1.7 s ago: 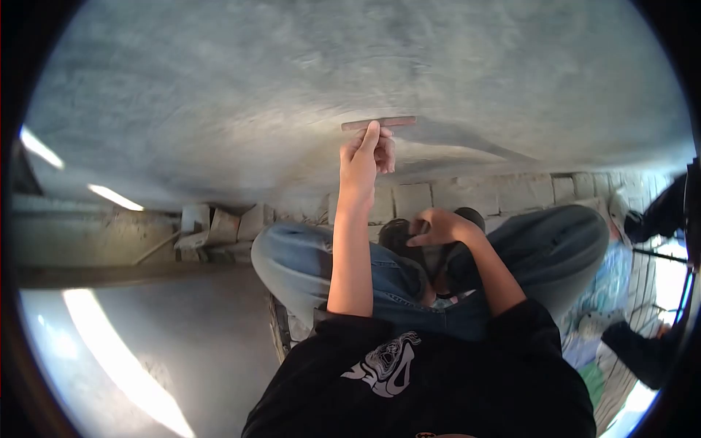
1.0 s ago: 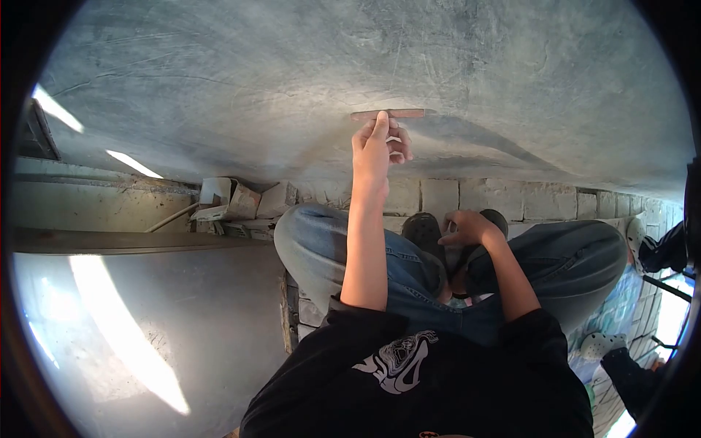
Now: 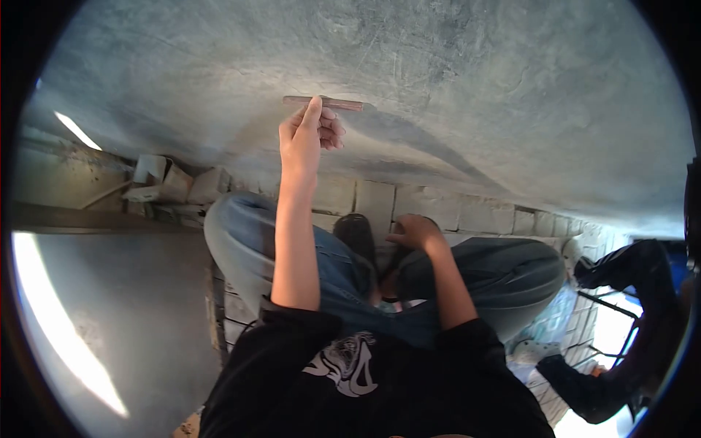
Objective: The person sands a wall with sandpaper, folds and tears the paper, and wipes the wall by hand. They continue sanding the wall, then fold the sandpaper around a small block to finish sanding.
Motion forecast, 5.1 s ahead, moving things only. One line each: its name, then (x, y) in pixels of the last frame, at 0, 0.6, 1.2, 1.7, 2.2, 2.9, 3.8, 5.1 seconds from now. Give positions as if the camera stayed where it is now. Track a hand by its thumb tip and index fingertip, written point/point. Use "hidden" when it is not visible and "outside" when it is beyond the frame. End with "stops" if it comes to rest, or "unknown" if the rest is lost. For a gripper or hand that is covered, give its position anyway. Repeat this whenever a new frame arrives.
reddish-brown folded sandpaper: (326, 103) (318, 101) (312, 102) (301, 96) (323, 97) (367, 114) (323, 103) (370, 129)
left hand: (318, 97)/(330, 117) (310, 94)/(326, 117) (298, 96)/(316, 115) (299, 93)/(318, 114) (321, 95)/(339, 117) (361, 111)/(370, 130) (314, 96)/(332, 118) (380, 135)/(381, 150)
right hand: (387, 239)/(400, 231) (388, 241)/(400, 234) (384, 239)/(396, 231) (389, 240)/(400, 232) (390, 241)/(399, 231) (377, 238)/(385, 227) (386, 241)/(396, 230) (379, 242)/(386, 231)

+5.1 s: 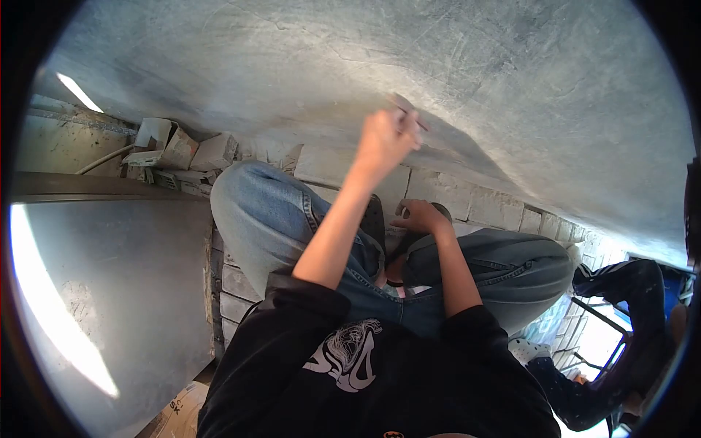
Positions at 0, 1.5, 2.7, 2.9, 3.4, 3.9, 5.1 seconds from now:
reddish-brown folded sandpaper: (405, 107) (374, 69) (378, 70) (379, 92) (380, 79) (410, 106) (415, 118)
left hand: (416, 115)/(414, 131) (387, 77)/(394, 95) (389, 78)/(395, 92) (386, 98)/(388, 112) (390, 84)/(393, 99) (419, 111)/(419, 127) (422, 123)/(423, 140)

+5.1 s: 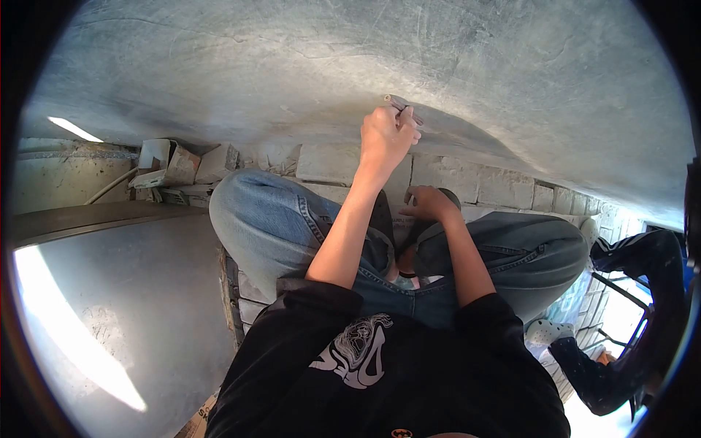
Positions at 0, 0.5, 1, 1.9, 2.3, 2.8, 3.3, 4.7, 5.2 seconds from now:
reddish-brown folded sandpaper: (401, 105) (400, 105) (400, 105) (400, 105) (329, 70) (347, 64) (383, 67) (444, 141) (457, 147)
left hand: (409, 109)/(412, 127) (409, 109)/(412, 127) (409, 110)/(412, 128) (408, 107)/(411, 127) (319, 65)/(335, 84) (336, 60)/(358, 76) (377, 63)/(398, 81) (449, 146)/(432, 143) (459, 164)/(456, 151)
right hand: (401, 213)/(409, 201) (401, 213)/(409, 201) (401, 213)/(409, 201) (402, 212)/(410, 201) (403, 213)/(411, 200) (402, 214)/(410, 202) (402, 215)/(410, 203) (440, 160)/(438, 147) (443, 168)/(446, 144)

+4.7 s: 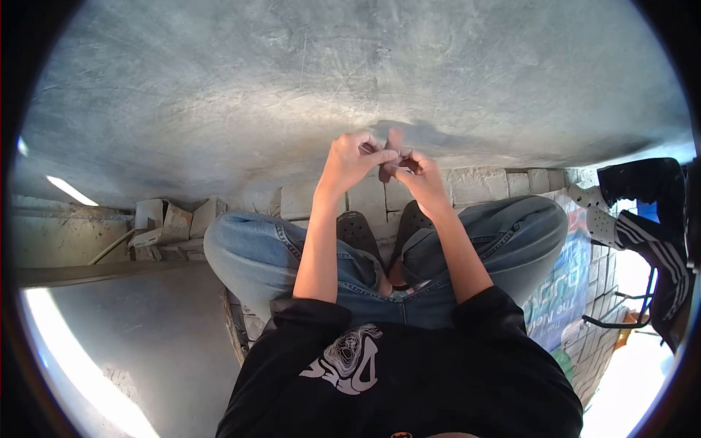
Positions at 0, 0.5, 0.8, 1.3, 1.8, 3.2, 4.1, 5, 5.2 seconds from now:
reddish-brown folded sandpaper: (391, 151) (399, 152) (384, 143) (326, 112) (188, 157) (294, 109) (228, 103) (325, 141) (307, 146)
left hand: (394, 154)/(380, 155) (402, 165)/(399, 155) (374, 140)/(373, 124) (327, 150)/(337, 124) (211, 136)/(180, 128) (318, 93)/(265, 114) (243, 63)/(216, 117) (301, 157)/(308, 129) (286, 186)/(303, 153)
right hand: (392, 168)/(388, 158) (391, 173)/(392, 153) (406, 158)/(397, 139) (359, 150)/(342, 138) (366, 180)/(344, 165) (403, 199)/(389, 207) (415, 191)/(408, 193) (381, 210)/(352, 193) (368, 171)/(333, 141)

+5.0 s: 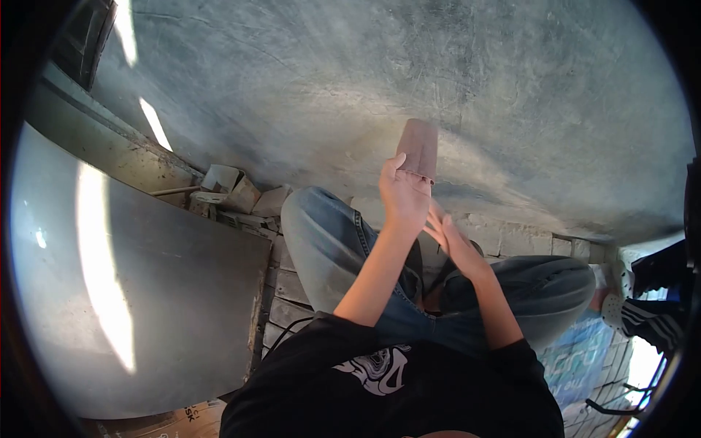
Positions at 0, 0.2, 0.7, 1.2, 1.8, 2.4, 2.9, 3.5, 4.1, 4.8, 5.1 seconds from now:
reddish-brown folded sandpaper: (417, 150) (412, 141) (303, 38) outside (374, 96) (393, 120) (407, 139) (439, 139) (437, 141) (434, 141) (432, 144)
left hand: (398, 155)/(407, 139) (390, 163)/(406, 146) (318, 77)/(344, 47) (378, 97)/(390, 85) (416, 237)/(413, 223) (412, 237)/(410, 221) (417, 251)/(425, 231) (428, 261)/(433, 244) (436, 258)/(444, 243) stops
right hand: (445, 213)/(424, 200) (448, 168)/(425, 149) (344, 11)/(322, 48) (383, 16)/outside (389, 147)/(364, 112) unknown

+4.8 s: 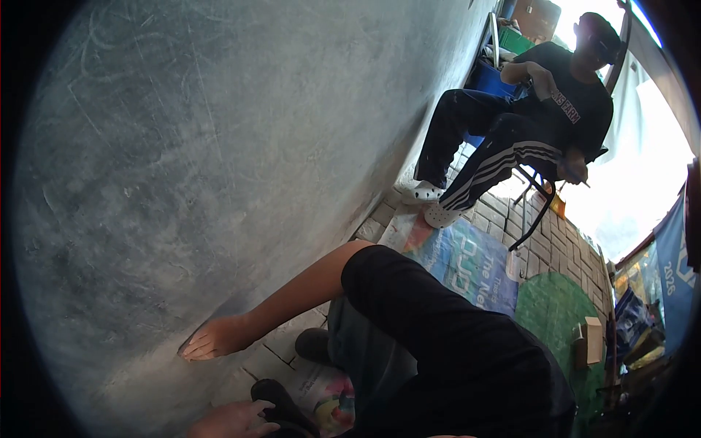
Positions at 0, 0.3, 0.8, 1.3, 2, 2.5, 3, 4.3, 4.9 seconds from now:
reddish-brown folded sandpaper: (188, 341) (190, 342) (192, 342) (193, 341) (195, 340) (195, 339) (195, 340) (215, 337) (165, 339)
left hand: (276, 427)/(269, 406) (274, 424)/(267, 406) (278, 425)/(269, 402) (276, 421)/(266, 400) (274, 419)/(268, 398) (275, 417)/(269, 395) (272, 418)/(266, 396) (263, 413)/(256, 392) (252, 423)/(239, 407)
right hand: (211, 354)/(193, 359) (213, 354)/(194, 358) (217, 355)/(195, 357) (220, 355)/(195, 359) (223, 357)/(196, 360) (224, 358)/(196, 360) (224, 357)/(197, 360) (242, 348)/(232, 348) (192, 349)/(165, 353)

